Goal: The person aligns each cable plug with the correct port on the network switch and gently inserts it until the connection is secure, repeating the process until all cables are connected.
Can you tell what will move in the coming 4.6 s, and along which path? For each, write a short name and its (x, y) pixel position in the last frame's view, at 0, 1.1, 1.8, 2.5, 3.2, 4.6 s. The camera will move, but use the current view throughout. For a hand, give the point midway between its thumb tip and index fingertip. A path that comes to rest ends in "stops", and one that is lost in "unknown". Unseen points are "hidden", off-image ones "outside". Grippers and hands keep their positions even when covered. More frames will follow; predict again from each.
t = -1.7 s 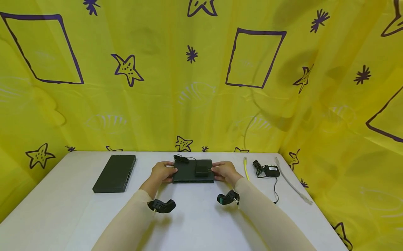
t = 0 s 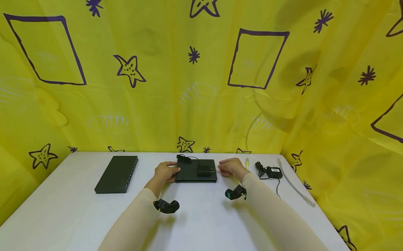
yellow ethernet cable: (248, 167) (253, 190) (253, 191) (249, 176) (249, 175) (246, 184)
right hand: (222, 166) (249, 160) (251, 163) (251, 163) (249, 162) (239, 161)

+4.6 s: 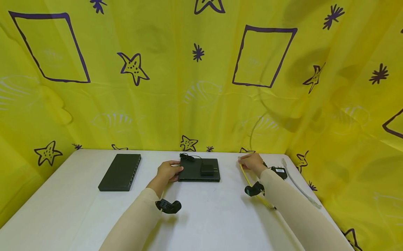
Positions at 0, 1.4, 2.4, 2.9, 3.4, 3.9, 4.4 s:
yellow ethernet cable: (251, 185) (247, 190) (241, 199) (240, 212) (238, 214) (235, 216) (234, 216)
right hand: (243, 161) (236, 168) (229, 176) (225, 181) (224, 183) (223, 186) (222, 186)

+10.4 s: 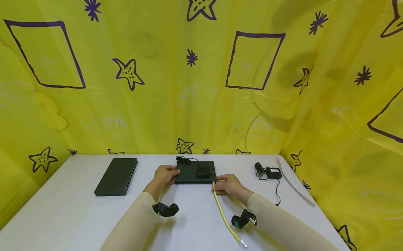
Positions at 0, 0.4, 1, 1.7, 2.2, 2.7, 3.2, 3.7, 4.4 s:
right hand: (217, 184) (217, 184) (217, 185) (219, 183) (219, 178) (217, 175) (217, 175) (217, 175) (211, 175)

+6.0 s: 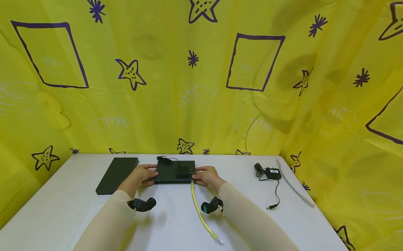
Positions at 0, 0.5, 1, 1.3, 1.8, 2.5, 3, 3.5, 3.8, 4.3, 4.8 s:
black network switch with power adapter on top: (175, 172) (172, 172) (169, 172) (168, 172) stops
yellow ethernet cable: (200, 215) (196, 214) (193, 214) (191, 214) stops
left hand: (159, 172) (156, 171) (153, 171) (151, 171) (149, 171) (148, 171) (125, 164) (108, 172) stops
right hand: (196, 174) (193, 174) (190, 174) (189, 174) (188, 173) (187, 173) (187, 173) (187, 173) (187, 173) (187, 173) (190, 166)

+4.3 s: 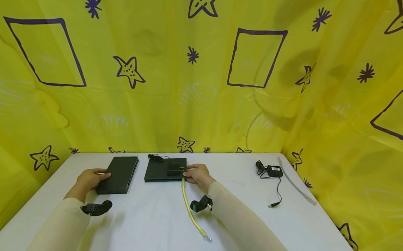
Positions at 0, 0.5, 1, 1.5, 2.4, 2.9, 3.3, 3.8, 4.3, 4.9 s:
black network switch: (118, 175) (118, 176) (117, 177) (116, 180) (115, 184) (116, 184) (116, 185) (116, 188) (118, 192) (119, 197)
right hand: (188, 172) (191, 164) (164, 154) (145, 170) (133, 183) (132, 185) (132, 185) (133, 188) (134, 191) (136, 196)

